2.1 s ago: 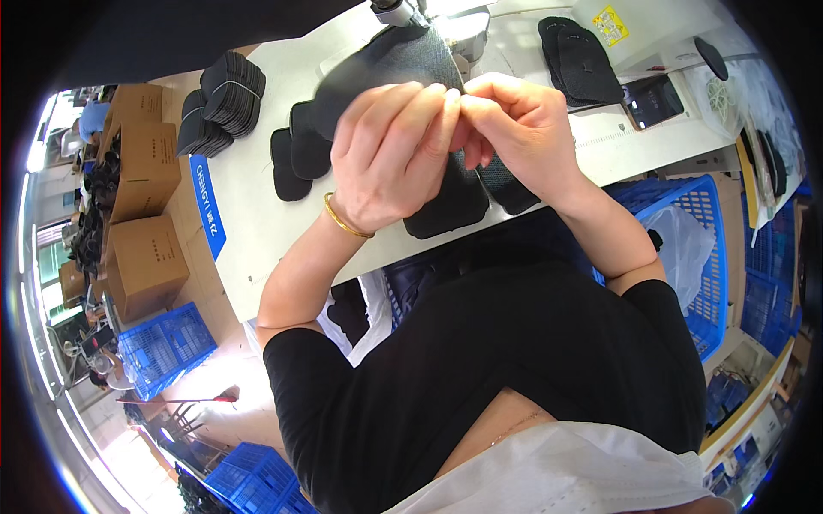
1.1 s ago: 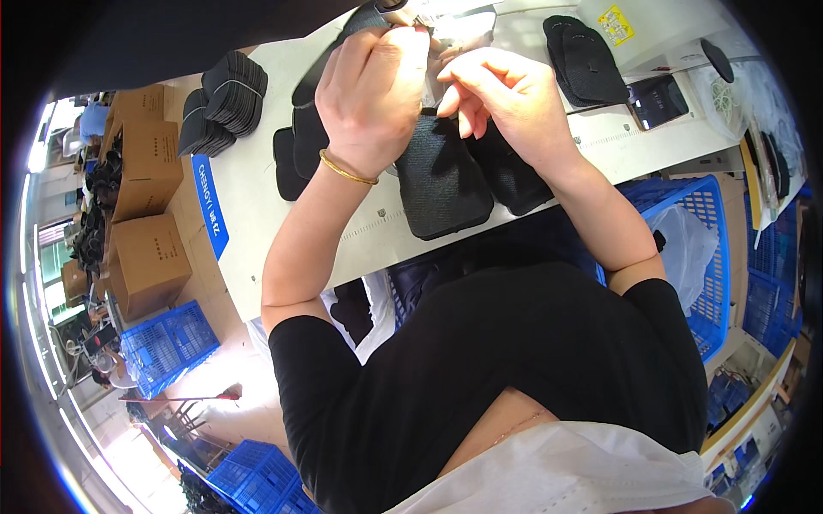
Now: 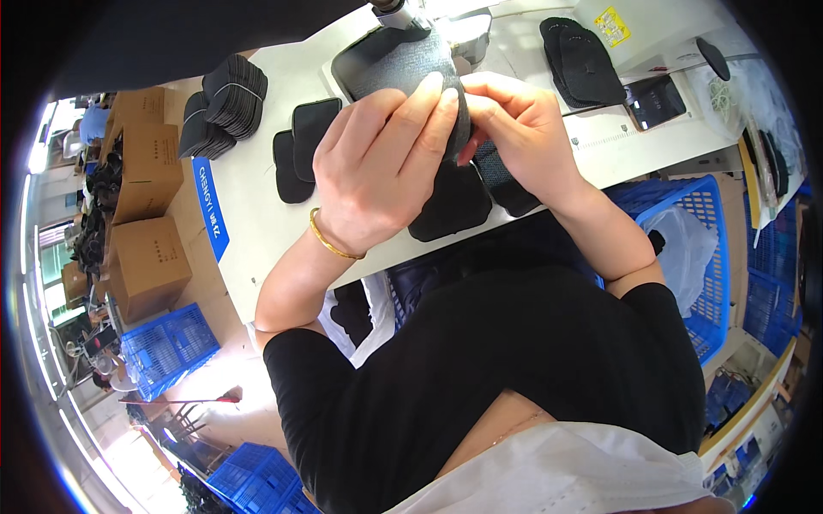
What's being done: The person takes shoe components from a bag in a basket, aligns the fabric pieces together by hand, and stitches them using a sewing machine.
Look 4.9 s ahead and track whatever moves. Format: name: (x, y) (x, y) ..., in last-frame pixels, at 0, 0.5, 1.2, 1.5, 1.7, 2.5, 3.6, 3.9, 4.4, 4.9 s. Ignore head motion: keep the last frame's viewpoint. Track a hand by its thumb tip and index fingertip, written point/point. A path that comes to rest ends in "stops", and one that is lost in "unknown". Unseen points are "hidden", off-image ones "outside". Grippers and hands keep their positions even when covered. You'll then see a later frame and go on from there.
black layered shoe tongue: (405, 75) (397, 47) (345, 81) (371, 150) (377, 152) (380, 77) (352, 53) (329, 58) (325, 86) (383, 92)
left hand: (422, 131)/(444, 97) (412, 103)/(437, 66) (358, 88)/(346, 66) (385, 160)/(396, 130) (391, 161)/(405, 133) (355, 19)/(360, 13) (408, 89)/(420, 69) (404, 80)/(414, 55) (401, 72)/(426, 44) (379, 86)/(375, 70)
right hand: (463, 100)/(436, 105) (458, 68)/(437, 77) (460, 95)/(443, 98) (457, 136)/(430, 127) (462, 139)/(438, 129) (458, 71)/(465, 107) (452, 63)/(456, 95) (456, 65)/(442, 85) (461, 75)/(444, 89) (437, 93)/(421, 99)

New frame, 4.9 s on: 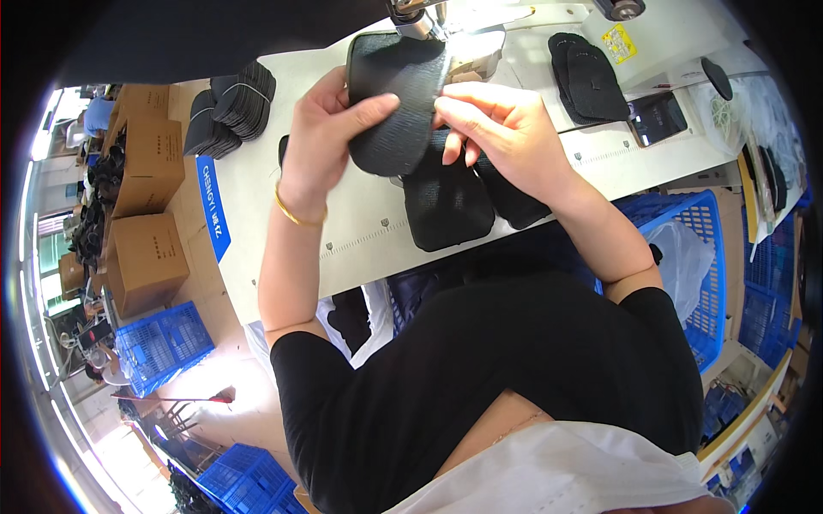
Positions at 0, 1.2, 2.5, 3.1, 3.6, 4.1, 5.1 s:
black layered shoe tongue: (395, 103) (416, 81) (289, 169) stops
black fabric shoe tongue piece: hidden (444, 189) (444, 177) (400, 141) (397, 135) (393, 109) (416, 61)
black mesh shoe tongue piece: hidden (515, 176) (543, 111) hidden hidden hidden hidden
left hand: (389, 96)/(385, 79) (333, 49)/(373, 39) (446, 171)/(421, 125) (398, 125)/(376, 105) (393, 126)/(367, 97) (391, 90)/(374, 66) (407, 97)/(414, 74)
right hand: (448, 105)/(431, 110) (490, 84)/(467, 88) (561, 119)/(589, 94) (486, 162)/(487, 156) (483, 155)/(481, 153) (475, 134)/(466, 141) (463, 84)/(462, 115)

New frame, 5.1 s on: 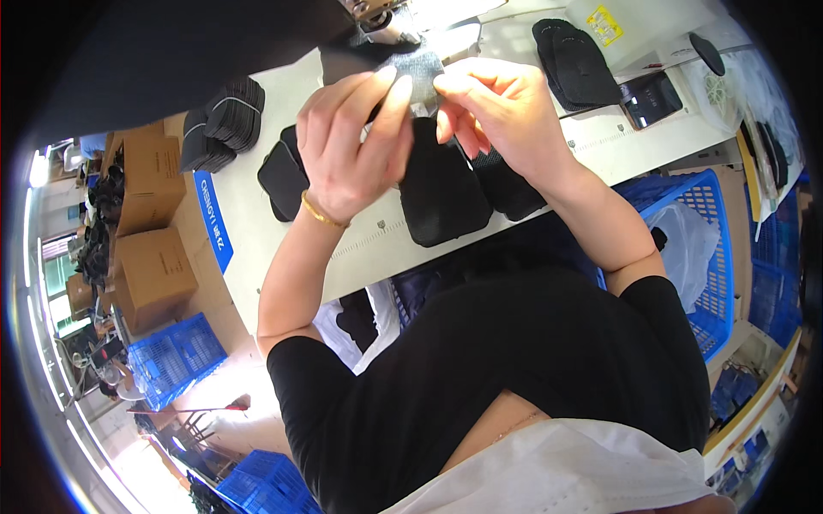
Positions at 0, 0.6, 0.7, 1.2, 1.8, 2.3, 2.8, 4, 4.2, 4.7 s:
black fabric shoe tongue piece: (392, 64) (348, 53) (346, 51) (328, 48) (373, 54) (398, 84) (388, 99) (316, 76) (314, 75) (324, 93)
left hand: (389, 100)/(392, 77) (391, 97)/(399, 70) (391, 91)/(399, 66) (392, 85)/(404, 62) (380, 70)/(379, 41) (403, 107)/(429, 74) (422, 143)/(440, 126) (390, 75)/(401, 52) (390, 74)/(402, 52) (396, 78)/(412, 56)
right hand: (443, 82)/(445, 113) (443, 78)/(433, 101) (445, 83)/(433, 102) (447, 89)/(433, 103) (462, 104)/(445, 113) (451, 101)/(438, 118) (466, 120)/(452, 142) (450, 80)/(433, 92) (453, 88)/(437, 103) (449, 94)/(440, 109)

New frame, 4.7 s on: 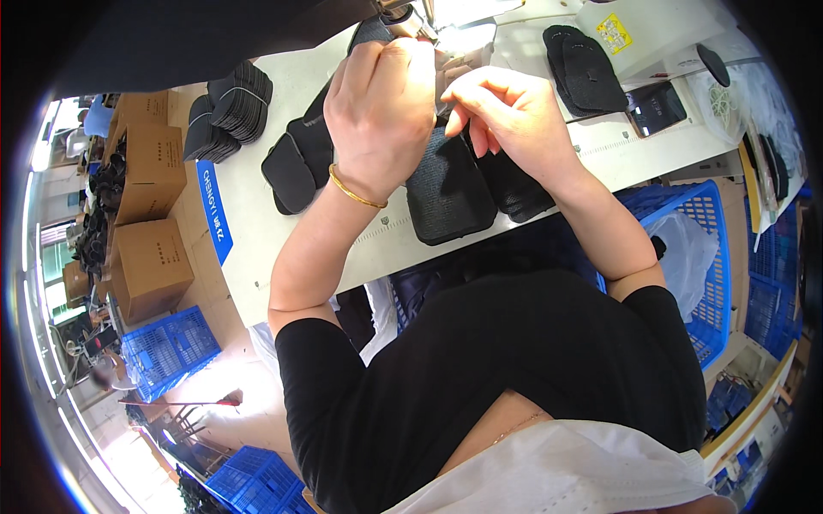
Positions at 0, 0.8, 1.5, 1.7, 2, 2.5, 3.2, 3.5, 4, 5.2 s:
black fabric shoe tongue piece: (337, 84) (408, 82) (396, 57) (410, 75) (399, 78) (302, 138) stops
black fabric shoe tongue piece: hidden hidden (449, 189) (449, 189) (449, 189) (449, 173) (386, 156) (385, 147) (393, 80) (370, 43)
black mesh shoe tongue piece: hidden hidden (513, 177) (513, 177) (513, 177) (506, 149) (410, 105) (408, 105) hidden hidden
left hand: (408, 74)/(425, 53) (415, 143)/(439, 104) (409, 102)/(435, 67) (386, 87)/(353, 52) (368, 49)/(370, 29) (448, 169)/(409, 122) (398, 134)/(380, 116) (390, 124)/(367, 108) (384, 47)/(378, 29) (404, 81)/(419, 58)
right hand: (460, 93)/(450, 108) (452, 119)/(434, 128) (454, 82)/(435, 105) (458, 80)/(438, 102) (485, 97)/(474, 93) (509, 151)/(521, 114) (478, 149)/(468, 143) (477, 156)/(470, 142) (467, 90)/(458, 106) (451, 75)/(445, 90)

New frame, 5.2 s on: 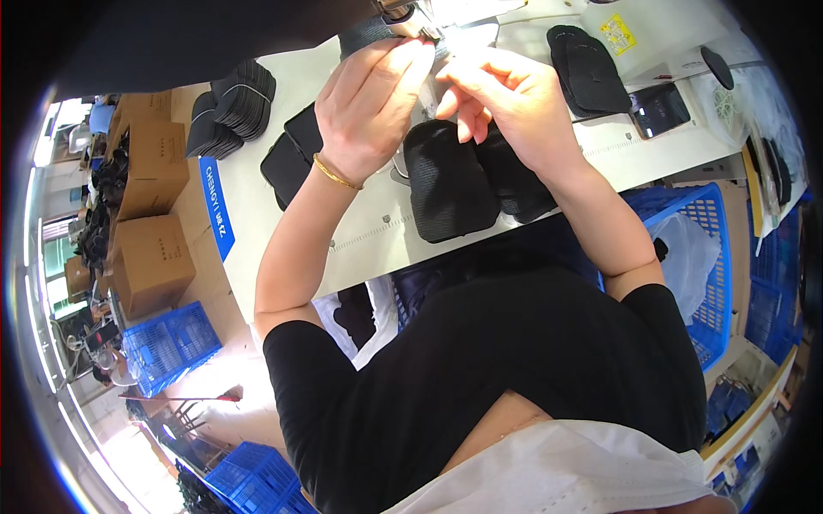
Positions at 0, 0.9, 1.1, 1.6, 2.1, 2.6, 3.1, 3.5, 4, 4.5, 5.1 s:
black fabric shoe tongue piece: (373, 41) (371, 37) (390, 53) (418, 87) (406, 96) (385, 79) (326, 71) (338, 73) (391, 86) (400, 76) (398, 54)
left hand: (407, 79)/(423, 56) (409, 72)/(427, 44) (412, 66)/(420, 41) (414, 90)/(435, 63) (432, 129)/(456, 114) (424, 114)/(436, 90) (408, 73)/(419, 49) (407, 74)/(427, 51) (362, 121)/(385, 91) (438, 135)/(457, 90) (440, 104)/(450, 65)
right hand: (455, 73)/(448, 89) (471, 84)/(459, 94) (479, 89)/(464, 96) (457, 101)/(442, 113) (476, 115)/(461, 132) (472, 90)/(457, 109) (463, 73)/(446, 88) (463, 81)/(447, 96) (455, 101)/(437, 111) (462, 110)/(436, 118) (462, 95)/(443, 102)

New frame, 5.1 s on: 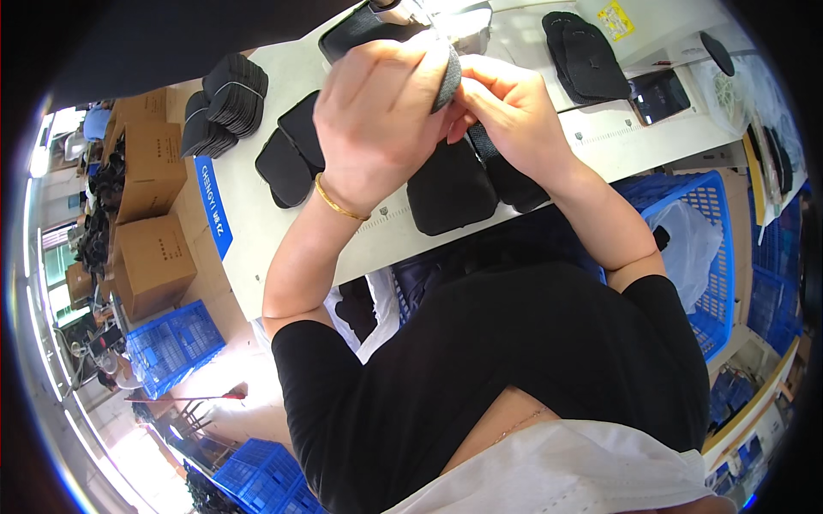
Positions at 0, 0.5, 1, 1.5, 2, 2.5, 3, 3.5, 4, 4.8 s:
black fabric shoe tongue piece: (386, 41) (376, 57) (294, 102) stops
stack of black mesh pieces: (585, 58) (568, 55) (572, 45) (512, 130) (501, 139) stops
black fabric shoe tongue piece: (450, 182) (450, 182) (450, 182) (450, 182) (446, 166) (387, 156) (390, 149) (394, 130) (389, 64) (385, 42)
black mesh shoe tongue piece: hidden hidden hidden hidden (506, 128) (548, 107) (424, 91) (427, 90) hidden hidden
left hand: (434, 93)/(443, 53) (336, 38)/(327, 19) (431, 158)/(368, 113) (437, 160)/(383, 128) (458, 160)/(403, 114) (401, 132)/(370, 111) (398, 118)/(377, 102) (397, 108)/(368, 91) (371, 29)/(367, 19) (407, 90)/(421, 67)
right hand: (457, 83)/(437, 91) (587, 84)/(561, 33) (585, 66)/(568, 32) (533, 174)/(531, 111) (517, 140)/(536, 93) (560, 103)/(569, 80) (484, 150)/(474, 138) (486, 140)/(480, 129) (462, 66)/(457, 89) (454, 65)/(448, 93)

